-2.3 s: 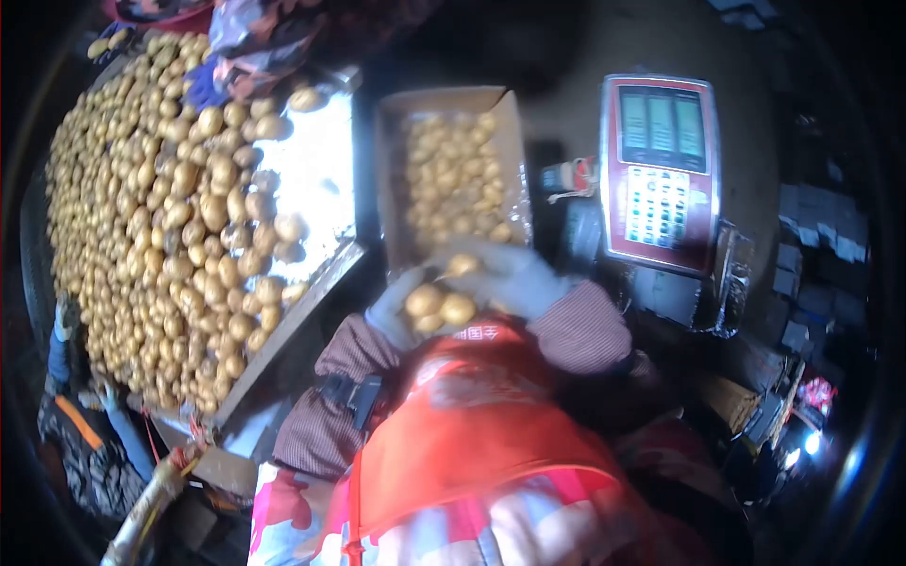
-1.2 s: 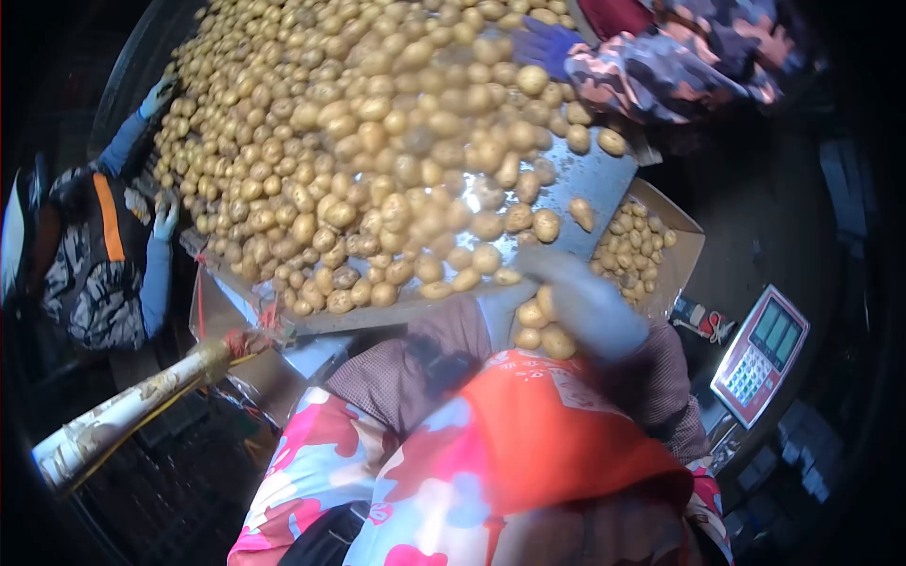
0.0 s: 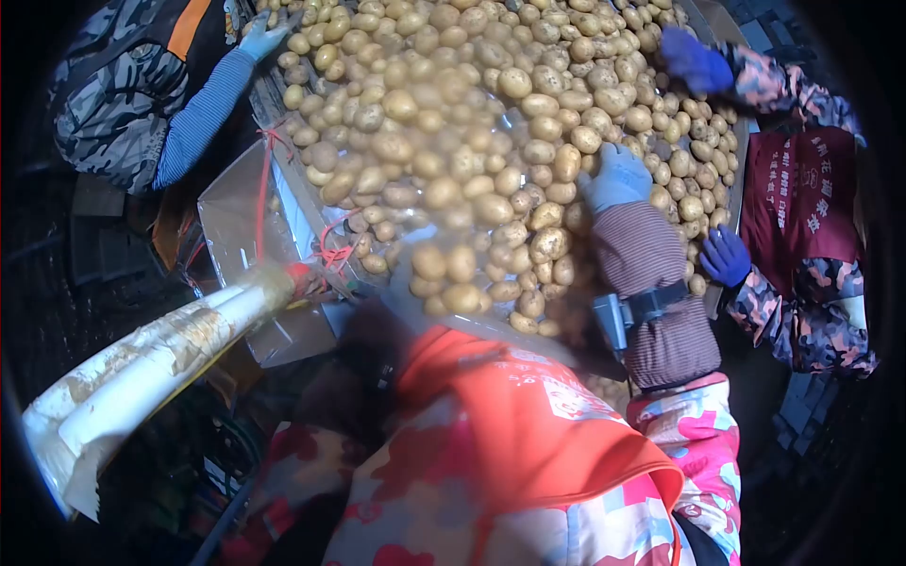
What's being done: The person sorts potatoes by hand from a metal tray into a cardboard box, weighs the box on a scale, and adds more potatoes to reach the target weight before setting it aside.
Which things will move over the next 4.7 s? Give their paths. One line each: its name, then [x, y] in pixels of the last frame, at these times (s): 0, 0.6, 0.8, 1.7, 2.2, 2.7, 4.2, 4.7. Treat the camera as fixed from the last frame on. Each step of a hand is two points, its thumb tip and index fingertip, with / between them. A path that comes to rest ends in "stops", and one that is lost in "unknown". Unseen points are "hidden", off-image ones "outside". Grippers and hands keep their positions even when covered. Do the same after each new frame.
handful of yellow potatoes: [446, 279] [446, 278] [444, 279] [434, 286] [432, 289] [483, 320] [596, 381] [594, 328]
small yellow potato: hidden [646, 253] [636, 258] hidden hidden [633, 370] hidden hidden
pale oval potato: hidden hidden hidden hidden [487, 142] [647, 332] hidden hidden
left hand: [414, 253]/[443, 255] [428, 245]/[450, 254] [434, 254]/[455, 252] [399, 264]/[435, 257] [389, 268]/[426, 255] [486, 284]/[511, 287] [600, 369]/[591, 369] [605, 300]/[607, 317]
right hand: [585, 177]/[604, 154] [660, 266]/[647, 213] [650, 271]/[647, 215] [525, 140]/[518, 103] [487, 162]/[483, 128] [665, 341]/[638, 321] [633, 401]/[642, 375] [648, 332]/[644, 314]

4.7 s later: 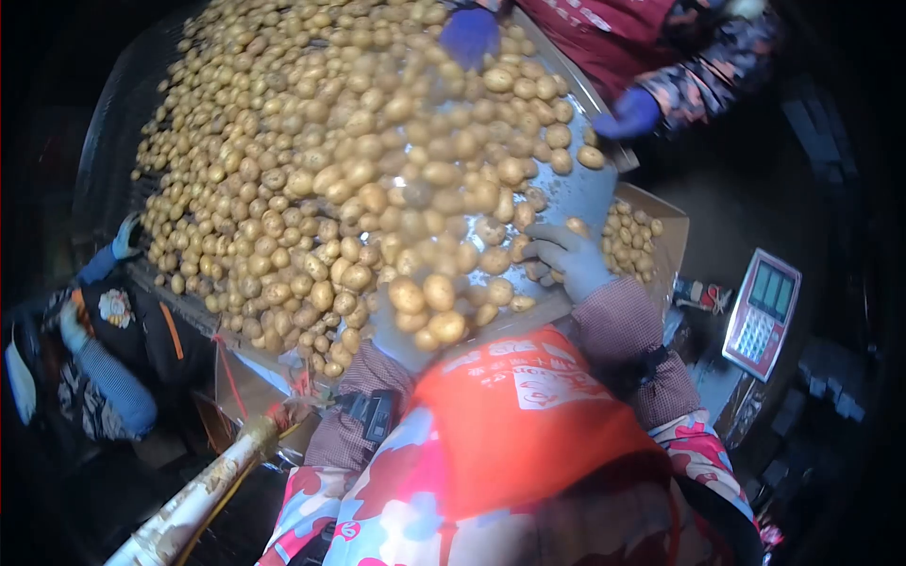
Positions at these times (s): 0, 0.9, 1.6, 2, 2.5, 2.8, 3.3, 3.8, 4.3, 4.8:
handful of yellow potatoes: [426, 310] [586, 352] [551, 390] [580, 361] [535, 358] [477, 349] [454, 324] [444, 307] [383, 291] [325, 348]
small yellow potato: [575, 228] [621, 389] [616, 256] [658, 312] hidden hidden hidden hidden hidden hidden
left hand: [416, 283]/[430, 293] [574, 315]/[592, 332] [554, 383]/[550, 382] [569, 333]/[596, 340] [538, 330]/[552, 315] [459, 324]/[481, 305] [450, 307]/[465, 284] [437, 296]/[450, 291] [370, 269]/[404, 263] [275, 293]/[294, 278]
right hand: [541, 248]/[532, 234] [621, 379]/[611, 372] [614, 263]/[614, 245] [648, 300]/[652, 275] [622, 274]/[609, 251] [607, 205]/[603, 189] [566, 125]/[558, 103] [497, 153]/[485, 135] [410, 97]/[401, 93] [316, 121]/[307, 117]

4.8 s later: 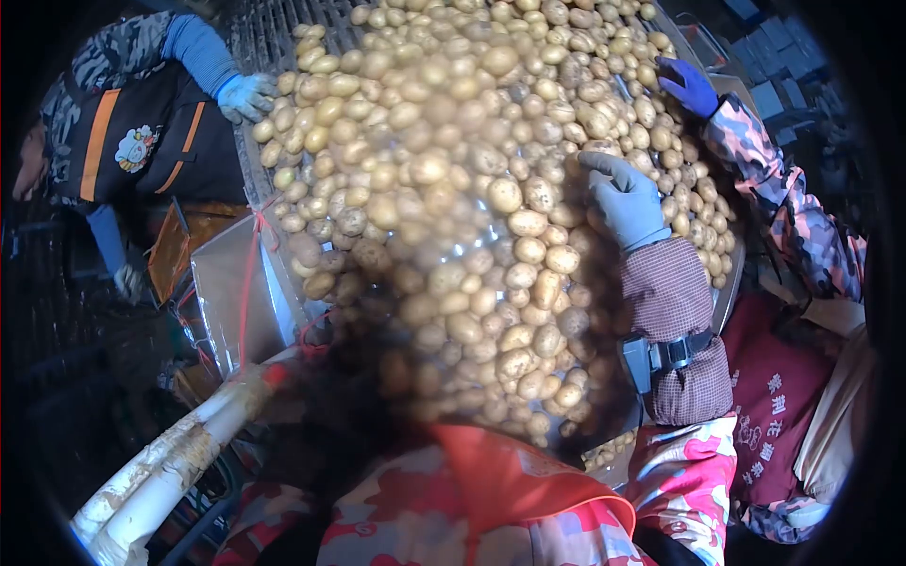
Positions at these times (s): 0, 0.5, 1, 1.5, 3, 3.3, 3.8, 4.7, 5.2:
handful of yellow potatoes: [412, 382] [391, 381] [386, 381] [397, 397] [543, 508] [522, 515] [495, 503] [512, 530] [449, 527]
small yellow potato: hidden hidden hidden [561, 291] [556, 519] [557, 509] [561, 509] [590, 478] hidden
left hand: [402, 280]/[429, 280] [295, 257]/[318, 247] [269, 291]/[288, 280] [348, 341]/[372, 336] [560, 490]/[562, 498] [529, 495]/[525, 511] [488, 487]/[515, 481] [507, 522]/[505, 527] [440, 513]/[451, 516]
right hand: [592, 179]/[584, 160] [575, 154]/[573, 140] [410, 92]/[406, 70] [576, 301]/[567, 262] [575, 511]/[555, 504] [570, 504]/[557, 492] [559, 505]/[560, 491] [603, 461]/[605, 451] [571, 449]/[571, 433]

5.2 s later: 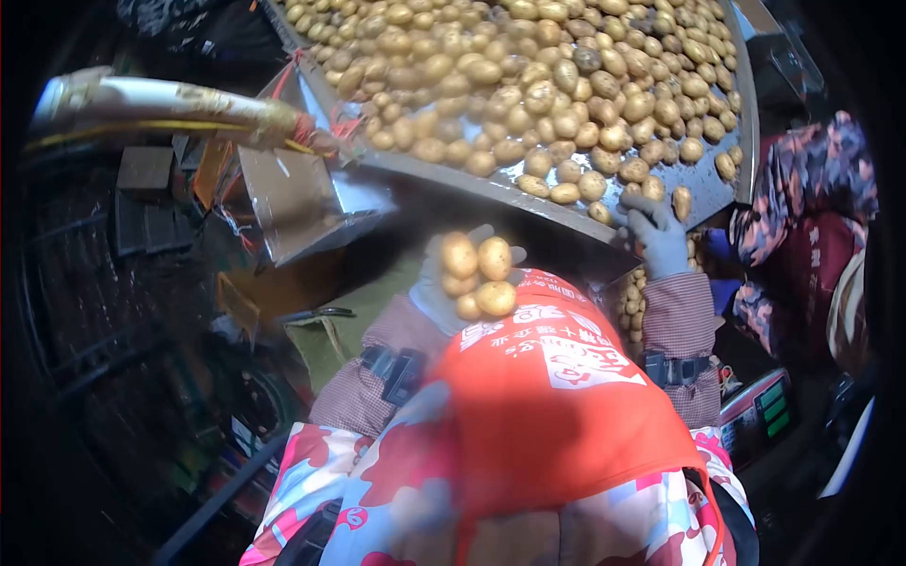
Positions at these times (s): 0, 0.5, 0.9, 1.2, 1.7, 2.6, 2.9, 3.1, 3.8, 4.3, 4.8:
handful of yellow potatoes: [477, 276] [426, 275] [461, 261] [517, 273] [579, 282] [414, 270] [363, 258] [333, 256] [258, 373] [251, 386] hidden
speckled round potato: hidden hidden [625, 222] [632, 302] [629, 388] hidden hidden hidden hidden hidden hidden
pair of yellow potatoes: hidden hidden hidden hidden hidden [431, 249] [402, 232] [368, 229] [242, 332] [229, 341] hidden
left hand: [463, 249]/[477, 249] [402, 246]/[427, 246] [415, 225]/[465, 221] [493, 224]/[540, 239] [581, 225]/[607, 256] [402, 237]/[414, 247] [337, 231]/[368, 229] [297, 238]/[336, 218] [247, 379]/[251, 366] [242, 388]/[244, 383] [231, 311]/[235, 292]
right hand: [629, 207]/[624, 193] [564, 176]/[574, 159] [634, 231]/[644, 202] [664, 335]/[674, 321] [636, 369]/[642, 354] [416, 263]/[427, 226] [393, 235]/[394, 215] [360, 231]/[363, 212] [217, 315]/[229, 325] [202, 314]/[214, 339] [207, 270]/[218, 263]

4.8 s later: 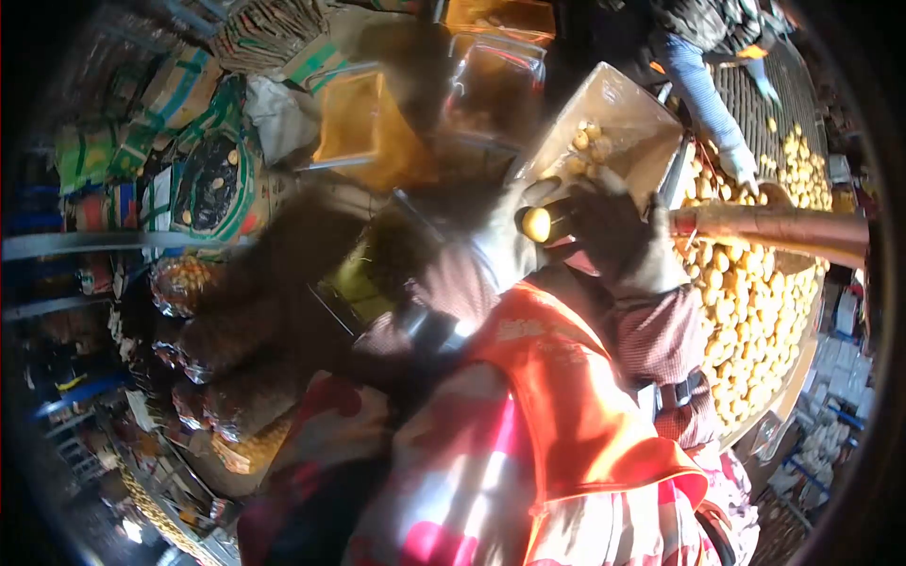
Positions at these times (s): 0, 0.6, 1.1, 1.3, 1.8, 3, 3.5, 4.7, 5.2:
empty plastic-lined cardboard box: hidden hidden hidden hidden hidden [447, 559] [447, 559] [552, 485] [631, 465]
smooth yellow potato: [537, 224] [642, 269] [448, 144] hidden hidden hidden hidden hidden hidden
left hand: [488, 184]/[518, 183] [645, 238]/[658, 261] [444, 125]/[468, 138] [405, 103]/[417, 99] [680, 422]/[691, 412] [649, 410]/[665, 404] [545, 458]/[553, 448] [704, 350]/[717, 329] [698, 346]/[713, 330]
right hand: [632, 205]/[594, 179] [660, 362]/[646, 348] [634, 369]/[626, 360] [620, 363]/[615, 359] [575, 474]/[572, 462] [417, 553]/[416, 546] [405, 542]/[401, 538] [549, 480]/[543, 473] [602, 451]/[596, 445]

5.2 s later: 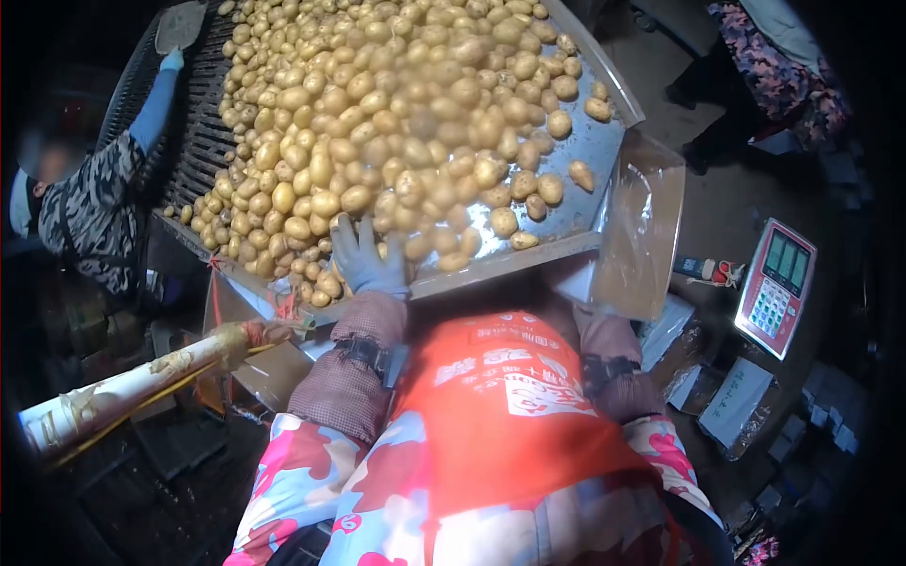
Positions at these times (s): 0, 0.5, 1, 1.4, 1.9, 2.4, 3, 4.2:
large blemished potato: hidden hidden hidden hidden [333, 300] [324, 335] [280, 411] hidden
oval yellow potato: hidden hidden hidden hidden hidden [281, 112] [301, 293] hidden
left hand: [397, 239]/[370, 219] [393, 240]/[369, 218] [388, 235]/[360, 216] [377, 237]/[346, 220] [311, 279]/[324, 263] [298, 325]/[311, 305] [262, 415]/[268, 400] [255, 457]/[259, 445]
right hand: [588, 297]/[581, 298] [587, 266]/[578, 265] [485, 66]/[451, 45] [443, 62]/[440, 37] [340, 168]/[330, 152] [296, 129]/[292, 118] [294, 293]/[300, 287] [405, 306]/[393, 296]

